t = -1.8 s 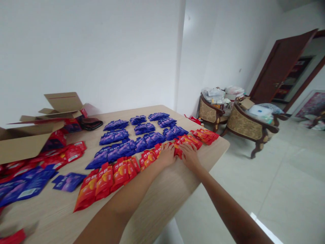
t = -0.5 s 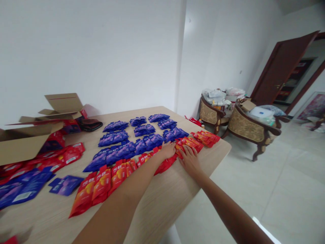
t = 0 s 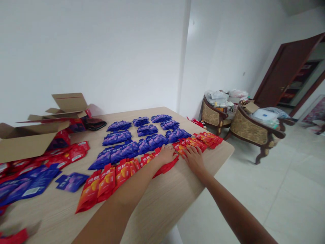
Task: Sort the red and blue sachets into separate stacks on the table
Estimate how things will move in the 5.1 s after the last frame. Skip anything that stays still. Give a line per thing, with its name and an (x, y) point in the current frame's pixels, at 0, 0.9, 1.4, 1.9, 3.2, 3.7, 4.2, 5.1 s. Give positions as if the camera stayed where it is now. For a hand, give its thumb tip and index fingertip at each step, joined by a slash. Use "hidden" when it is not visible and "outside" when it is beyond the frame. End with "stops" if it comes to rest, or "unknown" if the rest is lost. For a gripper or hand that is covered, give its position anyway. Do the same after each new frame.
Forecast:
bunch of red sachets: hidden hidden hidden hidden outside outside (35, 235) (73, 225)
fanned stack of red sachets: (109, 180) (115, 182) (105, 189) (100, 188) stops
heap of red and blue sachets: (26, 175) (26, 175) (26, 175) hidden outside outside stops
left hand: (177, 155)/(175, 154) (95, 191)/(100, 179) (96, 197)/(94, 183) outside outside (30, 208)/(28, 203) (36, 226)/(45, 221) outside/(32, 229)
right hand: (184, 154)/(183, 150) (153, 175)/(150, 163) (105, 198)/(103, 183) outside outside outside (54, 229)/(61, 210) (67, 220)/(77, 211)

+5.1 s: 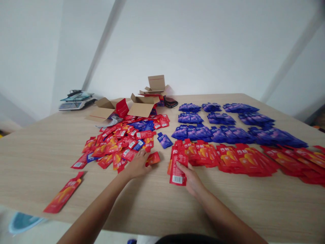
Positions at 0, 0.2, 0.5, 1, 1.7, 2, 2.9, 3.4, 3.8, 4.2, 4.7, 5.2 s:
bunch of red sachets: (178, 167) (178, 166) (174, 175) (176, 173) (176, 167) (175, 169) (176, 168) (179, 168) (181, 164) (179, 164) (177, 167) (180, 166)
right hand: (177, 162)/(177, 159) (177, 163)/(177, 159) (173, 167)/(170, 165) (175, 165)/(172, 162) (180, 159)/(176, 156) (178, 161)/(174, 156) (180, 159)/(175, 156) (182, 161)/(181, 157) (183, 160)/(184, 153) (187, 156)/(185, 151) (181, 159)/(180, 151) (188, 156)/(183, 153)

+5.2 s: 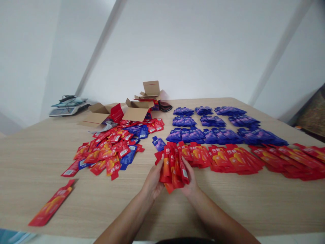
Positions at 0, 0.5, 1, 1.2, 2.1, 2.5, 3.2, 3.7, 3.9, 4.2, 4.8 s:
bunch of red sachets: (173, 168) (166, 170) (155, 180) (159, 178) (163, 179) (168, 170) (170, 165) (163, 174) (162, 177) (165, 172) (155, 182)
left hand: (165, 157)/(171, 157) (169, 171)/(166, 162) (143, 177)/(150, 168) (148, 174)/(158, 166) (118, 152)/(119, 147) (136, 151)/(135, 148) (154, 158)/(154, 163) (147, 148)/(145, 162) unknown
right hand: (181, 158)/(176, 155) (172, 166)/(168, 160) (154, 192)/(158, 164) (155, 187)/(162, 160) (158, 180)/(165, 161) (170, 167)/(167, 163) (174, 160)/(172, 156) (170, 171)/(168, 164) (167, 175)/(164, 165) (168, 171)/(169, 161) (154, 191)/(162, 162)

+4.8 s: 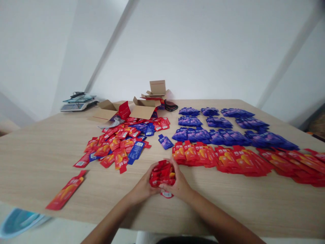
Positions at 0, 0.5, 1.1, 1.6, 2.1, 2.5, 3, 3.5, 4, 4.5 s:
bunch of red sachets: (163, 176) (167, 178) (167, 177) (155, 168) (129, 158) (131, 158) stops
left hand: (164, 191)/(162, 165) (171, 194)/(164, 160) (174, 196)/(173, 168) (160, 176)/(158, 162) (131, 158)/(130, 154) stops
right hand: (162, 186)/(170, 158) (165, 187)/(170, 164) (162, 187)/(171, 160) (150, 175)/(160, 151) (148, 144)/(146, 140) (152, 140)/(150, 142) (150, 141)/(148, 143) (146, 125)/(147, 123) (134, 141)/(134, 139) (139, 138)/(139, 136)

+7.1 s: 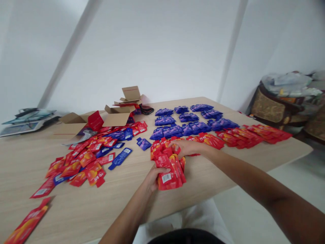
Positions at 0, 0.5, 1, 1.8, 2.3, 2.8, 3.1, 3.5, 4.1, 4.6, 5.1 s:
bunch of red sachets: (169, 169) (162, 174) (168, 172) (191, 170) (216, 160) (195, 168) (187, 168) (174, 174) (178, 173) (180, 170) (184, 172)
left hand: (169, 171)/(169, 162) (164, 176)/(162, 170) (171, 182)/(166, 160) (189, 165)/(188, 159) (217, 156)/(212, 151) (200, 172)/(193, 156) (190, 167)/(184, 155) (176, 170)/(174, 165) (178, 167)/(176, 162) (179, 179)/(171, 160) (181, 168)/(179, 160)
right hand: (178, 161)/(169, 150) (168, 165)/(166, 160) unknown

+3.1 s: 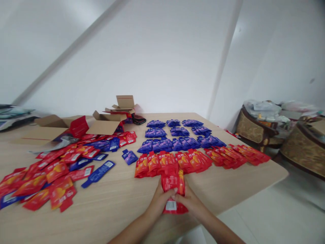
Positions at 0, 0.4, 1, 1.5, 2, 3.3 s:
bunch of red sachets: (174, 190) (159, 198) (163, 196) (166, 192) (170, 194) (196, 181)
left hand: (177, 189)/(171, 174) (161, 192)/(160, 185) (163, 188)/(162, 182) (164, 203)/(158, 179) (167, 189)/(166, 180) (197, 178)/(197, 176)
right hand: (174, 195)/(174, 177) (157, 202)/(159, 183) (162, 198)/(166, 179) (167, 201)/(171, 180) (171, 192)/(172, 178) (199, 175)/(199, 167)

